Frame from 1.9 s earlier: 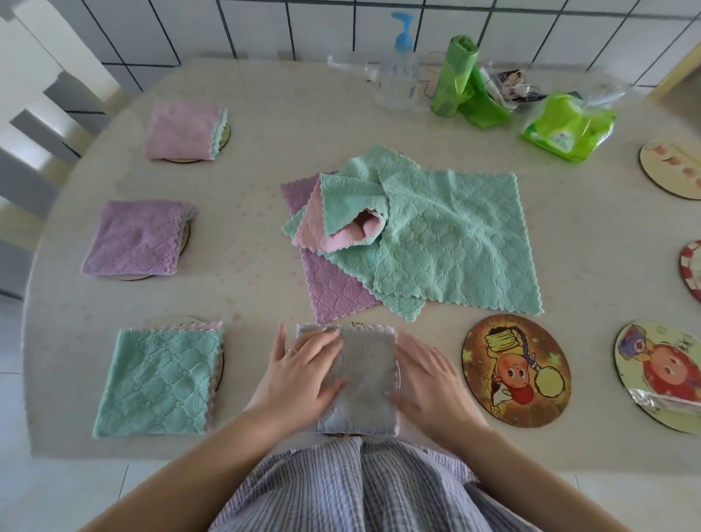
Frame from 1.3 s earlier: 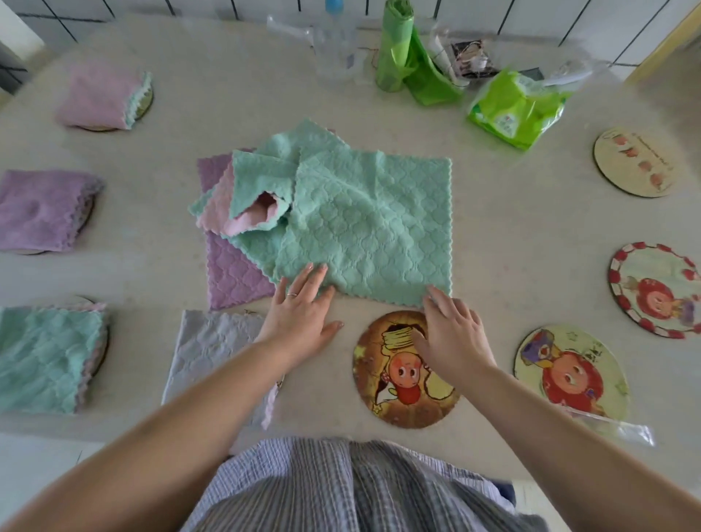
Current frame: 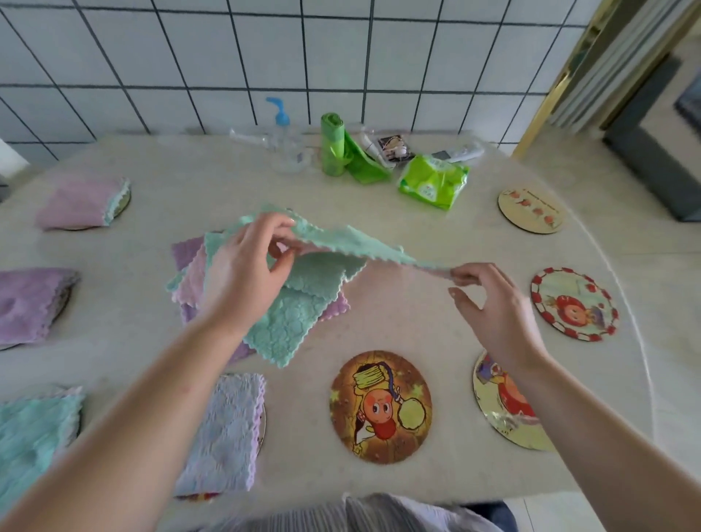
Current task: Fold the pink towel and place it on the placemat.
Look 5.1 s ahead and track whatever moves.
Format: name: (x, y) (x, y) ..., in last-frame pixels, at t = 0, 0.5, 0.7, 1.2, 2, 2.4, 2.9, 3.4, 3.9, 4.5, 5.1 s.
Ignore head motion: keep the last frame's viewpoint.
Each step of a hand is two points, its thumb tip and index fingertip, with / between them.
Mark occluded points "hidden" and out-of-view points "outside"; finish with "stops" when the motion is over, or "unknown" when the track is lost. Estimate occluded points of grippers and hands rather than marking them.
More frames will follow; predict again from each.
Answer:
pink and green towel: (353, 246) (360, 321) (365, 355) (374, 424) (372, 401) (373, 402) (368, 394) (365, 398) (364, 402) (371, 398) (382, 399)
left hand: (291, 249)/(290, 225) (282, 376)/(285, 376) (285, 386)/(288, 385) (299, 412)/(301, 411) (287, 368)/(288, 346) (289, 361)/(287, 335) (363, 407)/(363, 382) (342, 427)/(329, 401) (376, 452)/(363, 442) (378, 434)/(385, 442) (383, 429)/(355, 414)
right hand: (454, 290)/(454, 269) (442, 372)/(433, 366) (447, 372)/(445, 383) (454, 406)/(448, 410) (435, 347)/(434, 348) (436, 343)/(436, 340) (376, 409)/(377, 381) (420, 426)/(415, 384) (382, 357)/(366, 342) (366, 356)/(368, 348) (408, 369)/(398, 370)

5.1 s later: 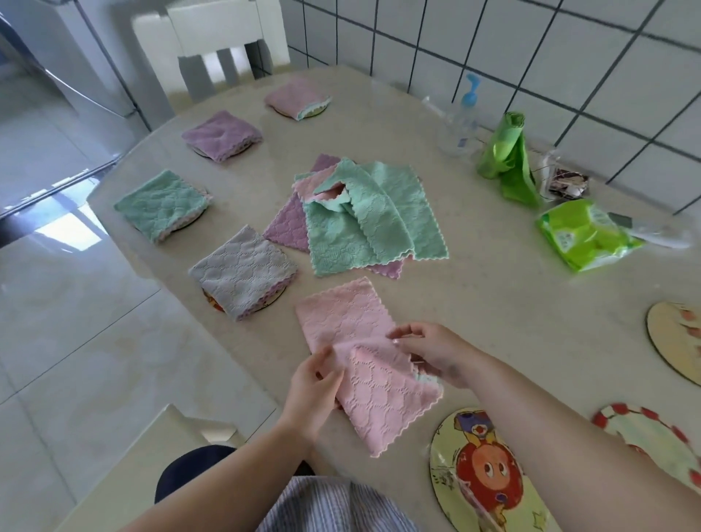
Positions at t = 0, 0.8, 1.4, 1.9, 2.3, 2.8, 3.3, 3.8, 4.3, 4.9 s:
pink and green towel: (365, 360) (413, 386) (410, 390) (422, 385) (436, 356) (433, 348) (434, 351) (433, 349) (433, 350) (360, 366)
left hand: (340, 367)/(332, 342) (391, 374)/(390, 333) (349, 398)/(377, 392) (373, 394)/(385, 390) (403, 333)/(388, 340) (407, 329)/(412, 287) (409, 322)/(423, 301) (418, 320)/(416, 287) (410, 320)/(415, 298) (328, 336)/(333, 306)
right hand: (397, 347)/(388, 340) (442, 407)/(468, 366) (446, 453)/(433, 421) (450, 437)/(446, 431) (477, 390)/(471, 394) (472, 347)/(495, 335) (470, 351)/(476, 322) (473, 342)/(498, 322) (467, 357)/(485, 340) (390, 394)/(405, 376)

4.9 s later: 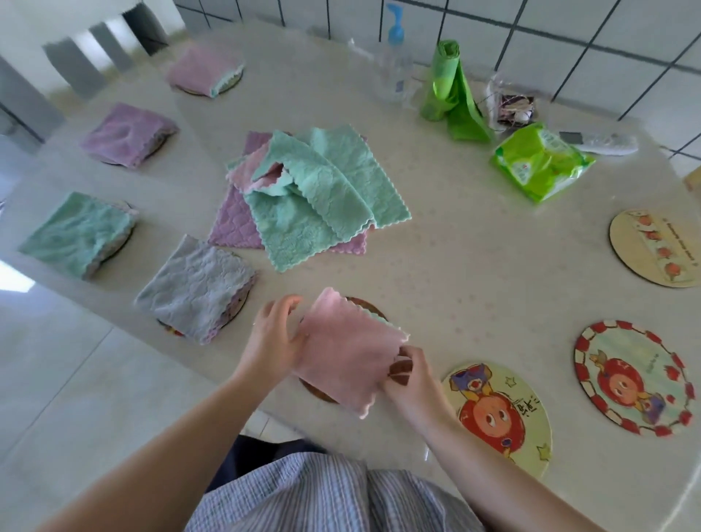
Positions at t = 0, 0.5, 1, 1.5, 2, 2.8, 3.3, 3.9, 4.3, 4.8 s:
pink and green towel: (307, 181) (307, 181) (307, 181) (312, 175) (308, 145) (422, 167) (577, 211) (522, 325) (520, 310) (508, 297)
left hand: (304, 333)/(301, 301) (345, 380)/(341, 342) (293, 264)/(290, 239) (288, 207)/(298, 186) (292, 171)/(297, 161) (345, 70)/(370, 64) (467, 180)/(464, 161) (434, 309)/(438, 317) (438, 270)/(443, 275) (438, 242)/(431, 249)
right hand: (380, 375)/(391, 352) (358, 402)/(368, 360) (325, 293)/(337, 284) (316, 236)/(330, 220) (350, 178)/(354, 154) (540, 146)/(553, 99) outside (634, 389)/(632, 392) (627, 327)/(620, 331) (598, 284)/(596, 286)

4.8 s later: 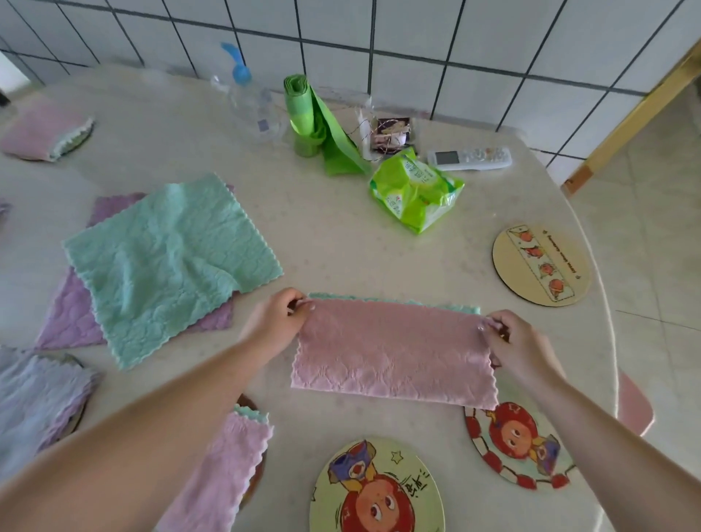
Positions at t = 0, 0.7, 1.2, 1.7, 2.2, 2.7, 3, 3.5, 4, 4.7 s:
pink and green towel: (394, 351) (396, 346) (395, 349) (388, 349) (390, 357) (365, 375) (364, 379) (367, 448) (368, 457) (378, 383)
left hand: (311, 302)/(305, 311) (340, 319)/(337, 296) (365, 368)/(359, 336) (378, 411)/(386, 400) (371, 385)/(378, 383) (312, 366)/(326, 345) (332, 432)/(351, 399) (305, 485)/(329, 464) (300, 518)/(336, 477) (333, 392)/(326, 409)
right hand: (480, 324)/(479, 327) (451, 332)/(452, 309) (427, 372)/(432, 340) (413, 317)/(405, 292) (404, 315)/(405, 311) (393, 360)/(404, 353) (407, 404)/(412, 357) (405, 489)/(386, 469) (423, 515)/(388, 489) (421, 380)/(428, 406)

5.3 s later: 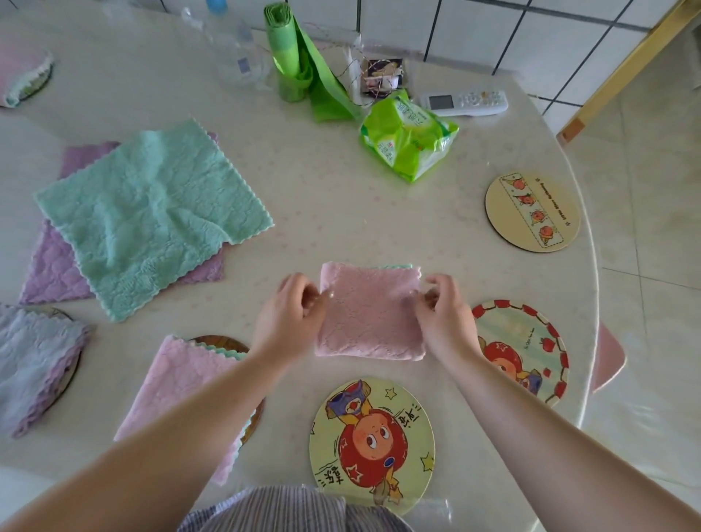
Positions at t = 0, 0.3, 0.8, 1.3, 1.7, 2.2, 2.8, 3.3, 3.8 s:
pink and green towel: (370, 312) (369, 309) (369, 314) (372, 319) (377, 375) (371, 462) (371, 459) (355, 447) (355, 447)
left hand: (327, 288)/(316, 298) (371, 322)/(364, 283) (316, 309)/(313, 273) (317, 315)/(323, 305) (326, 364)/(324, 358) (315, 448)/(318, 450) (336, 471)/(351, 426) (291, 426)/(301, 414) (89, 338)/(105, 324)
right hand: (415, 291)/(423, 278) (378, 316)/(379, 280) (410, 335)/(428, 287) (416, 314)/(425, 293) (424, 374)/(432, 343) (419, 466)/(425, 431) (400, 487)/(402, 431) (359, 439)/(357, 405) (139, 358)/(138, 327)

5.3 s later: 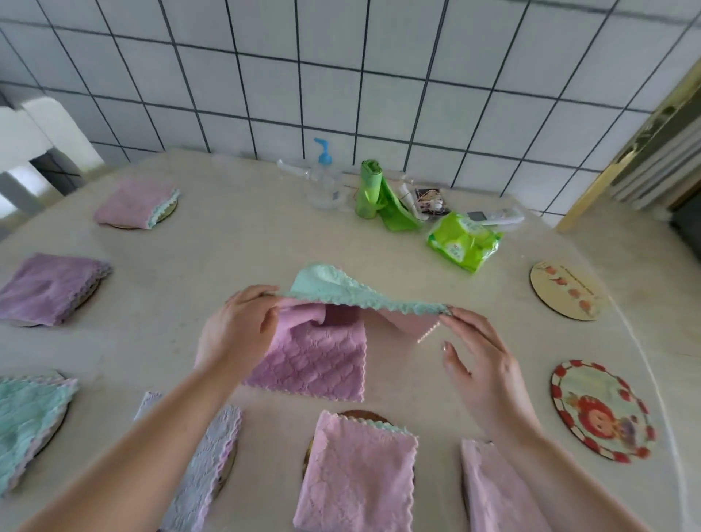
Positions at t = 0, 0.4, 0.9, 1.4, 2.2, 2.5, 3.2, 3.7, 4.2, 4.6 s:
pink and green towel: (356, 301) (386, 237) (460, 152) (432, 231) (472, 317) (472, 350) (451, 340) (450, 342) (453, 338) (447, 341)
left hand: (268, 308)/(281, 302) (301, 165)/(310, 151) (420, 62)/(435, 49) (357, 113)/(350, 130) (413, 318)/(407, 326) (415, 348)/(412, 360) (391, 301)/(390, 305) (458, 347)/(445, 329) (454, 360)/(455, 349) (470, 370)/(478, 363)
right hand: (445, 347)/(437, 319) (503, 223)/(492, 186) (640, 145)/(623, 108) (591, 166)/(577, 160) (590, 346)/(595, 350) (579, 361)/(579, 368) (528, 302)/(528, 312) (471, 340)/(459, 322) (492, 320)/(481, 309) (457, 299)/(447, 295)

